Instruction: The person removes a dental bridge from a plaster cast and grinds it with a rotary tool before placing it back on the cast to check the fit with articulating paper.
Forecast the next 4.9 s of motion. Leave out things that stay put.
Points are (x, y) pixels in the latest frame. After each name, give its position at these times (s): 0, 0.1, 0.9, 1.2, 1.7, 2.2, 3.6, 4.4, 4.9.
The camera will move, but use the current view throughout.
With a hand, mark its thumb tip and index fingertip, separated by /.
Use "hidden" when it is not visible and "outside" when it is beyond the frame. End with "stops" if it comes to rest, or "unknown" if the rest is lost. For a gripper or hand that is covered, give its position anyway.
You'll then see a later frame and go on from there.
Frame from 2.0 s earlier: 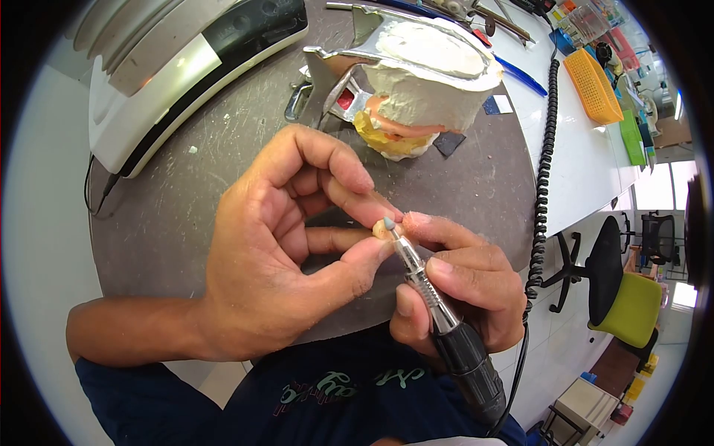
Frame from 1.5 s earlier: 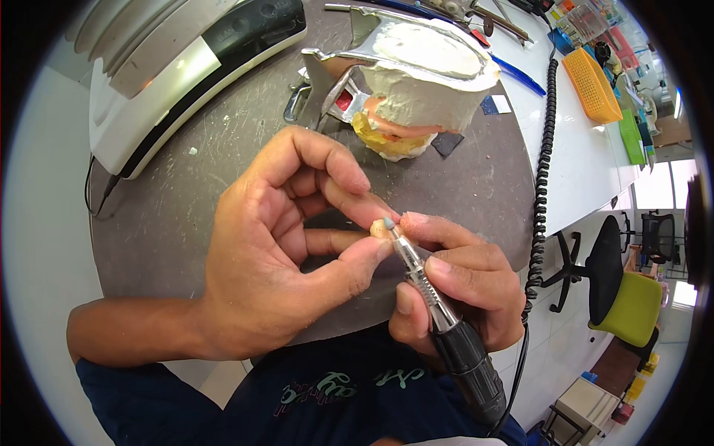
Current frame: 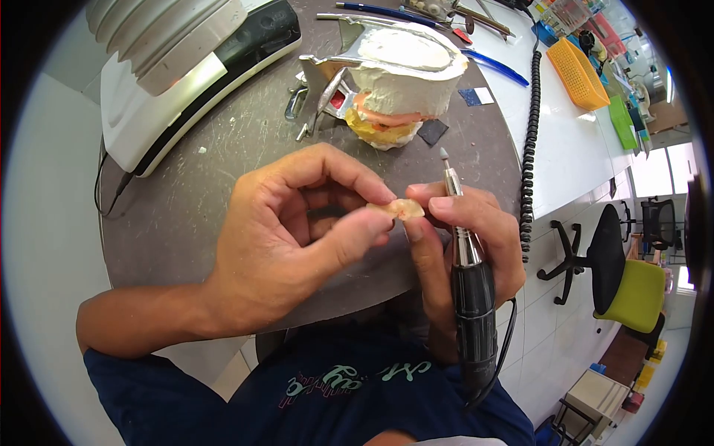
ivory dental bridge: (403, 209) (402, 211) (389, 208) (389, 203) (380, 209) (370, 212) (369, 206) hidden hidden
black and silver rotary tool: (472, 279) (471, 280) (472, 279) (470, 280) (468, 311) (448, 303) (435, 301) (437, 300) (441, 300)
left hand: (376, 222)/(375, 194) (376, 224)/(376, 198) (372, 217)/(378, 200) (370, 210)/(382, 185) (366, 189)/(392, 174) (364, 182)/(394, 184) (355, 178)/(383, 178) unknown
right hand: (406, 219)/(443, 193) (404, 222)/(438, 195) (400, 227)/(441, 198) (404, 222)/(438, 197) (413, 260)/(441, 228) (380, 268)/(437, 239) (374, 255)/(429, 233) (376, 252)/(429, 228) (376, 250)/(428, 226)

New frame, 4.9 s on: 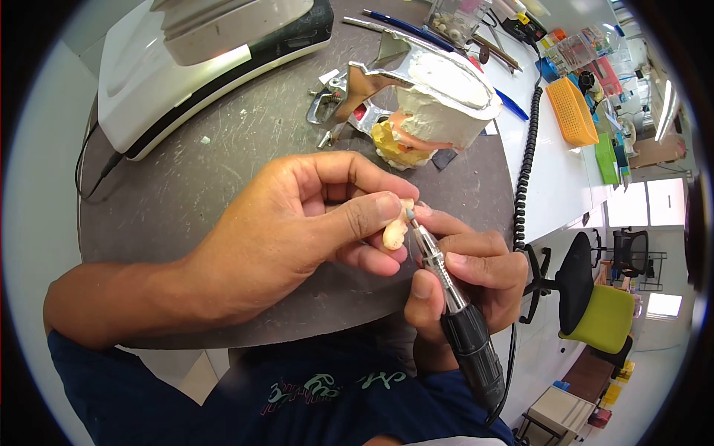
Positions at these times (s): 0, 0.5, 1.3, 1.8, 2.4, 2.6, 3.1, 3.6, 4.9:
right hand: (399, 268)/(454, 250) (399, 273)/(451, 255) (405, 276)/(458, 255) (400, 277)/(454, 256) (406, 282)/(458, 257) (408, 279)/(461, 255) (410, 275)/(467, 251) (406, 272)/(458, 251) (407, 279)/(460, 255)

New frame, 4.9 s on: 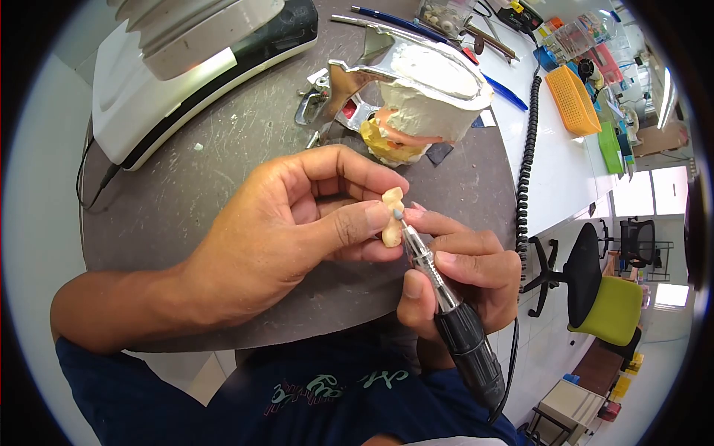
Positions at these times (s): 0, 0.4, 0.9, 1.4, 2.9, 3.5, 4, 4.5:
ivory dental bridge: (392, 217) (386, 206) (388, 208) (387, 208) hidden (387, 200) stops
left hand: (390, 207)/(397, 188) (389, 209)/(385, 182) stops
right hand: (397, 281)/(453, 254) (398, 265)/(447, 251) (393, 264)/(440, 252) (395, 263)/(445, 253) (411, 282)/(460, 256) (402, 284)/(452, 258) (405, 288)/(454, 261) (399, 276)/(456, 261)

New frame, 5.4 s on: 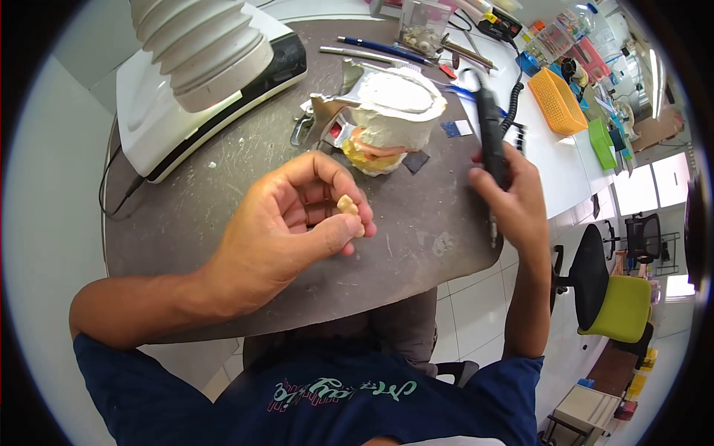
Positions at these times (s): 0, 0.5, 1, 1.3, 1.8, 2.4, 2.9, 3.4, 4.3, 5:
ivory dental bridge: (350, 214) (386, 200) (430, 217) (432, 217) (420, 205) (451, 192) (436, 194) (419, 199) (436, 187) (437, 166)
metal articulator with plaster dental casts: (376, 116) (376, 116) (376, 116) (376, 118) (366, 119) (373, 131) (374, 136) (375, 140) (372, 132) (386, 135)
left hand: (363, 222)/(354, 199) (378, 180)/(377, 172) (406, 152)/(437, 67) (412, 160)/(410, 67) (410, 153)/(384, 66) (432, 126)/(394, 97) (423, 123)/(386, 104) (429, 123)/(387, 99) (408, 85)/(385, 109) (417, 100)/(405, 99)
right hand: (476, 171)/(482, 162) (422, 215)/(427, 174) (449, 202)/(447, 187) (482, 191)/(487, 190) (427, 205)/(430, 194) (453, 183)/(466, 177) (445, 187)/(448, 172) (432, 196)/(434, 183) (408, 239)/(422, 155) (439, 213)/(448, 125)

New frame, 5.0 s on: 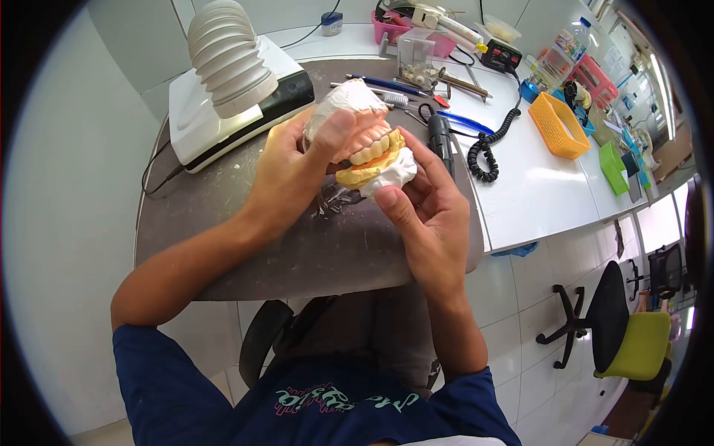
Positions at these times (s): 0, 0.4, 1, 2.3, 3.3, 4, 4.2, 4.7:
ivory dental bridge: (370, 151) (376, 152) (386, 180) (389, 206) (384, 201) (375, 196) (369, 197) (369, 198)
metal articulator with plaster dental casts: (359, 145) (365, 148) (366, 180) (377, 198) (375, 196) (363, 198) stops
left hand: (346, 104)/(368, 115) (363, 129)/(369, 109) (377, 229)/(355, 139) (362, 217)/(396, 150) (366, 217)/(392, 146) (367, 249)/(358, 142) (359, 244)/(362, 142) (358, 238)/(366, 140)
right hand: (376, 187)/(402, 131) (387, 190)/(411, 144) (416, 168)/(410, 124) (380, 227)/(418, 161) (372, 230)/(417, 166) (384, 200)/(414, 147) (380, 200)/(406, 145) (377, 206)/(410, 150)

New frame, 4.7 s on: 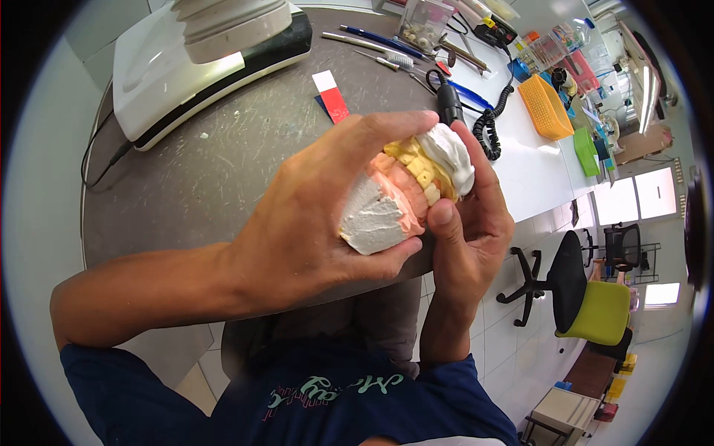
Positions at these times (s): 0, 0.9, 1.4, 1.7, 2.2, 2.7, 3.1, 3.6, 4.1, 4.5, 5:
ivory dental bridge: (432, 194) (435, 192) (432, 162) (429, 159) (430, 158) hidden hidden hidden hidden hidden hidden
metal articulator with plaster dental casts: (404, 187) (406, 185) (396, 163) (398, 159) (400, 158) (422, 160) (382, 166) (424, 184) (418, 193) (423, 194) (412, 159)
left hand: (397, 235)/(431, 117) (395, 237)/(425, 110) (408, 220)/(412, 104) (417, 213)/(406, 100) (414, 214)/(406, 101) (381, 208)/(424, 206) (383, 228)/(395, 239) (369, 333)/(355, 93) (359, 332)/(392, 124) (361, 323)/(373, 122) (374, 265)/(318, 64)
right hand: (437, 203)/(459, 132) (444, 195)/(468, 133) (446, 174)/(459, 112) (445, 173)/(461, 113) (449, 174)/(462, 116) (427, 286)/(487, 167) (351, 240)/(458, 144) (391, 238)/(506, 184) (497, 286)/(523, 216) (409, 240)/(509, 211) (445, 239)/(440, 122)

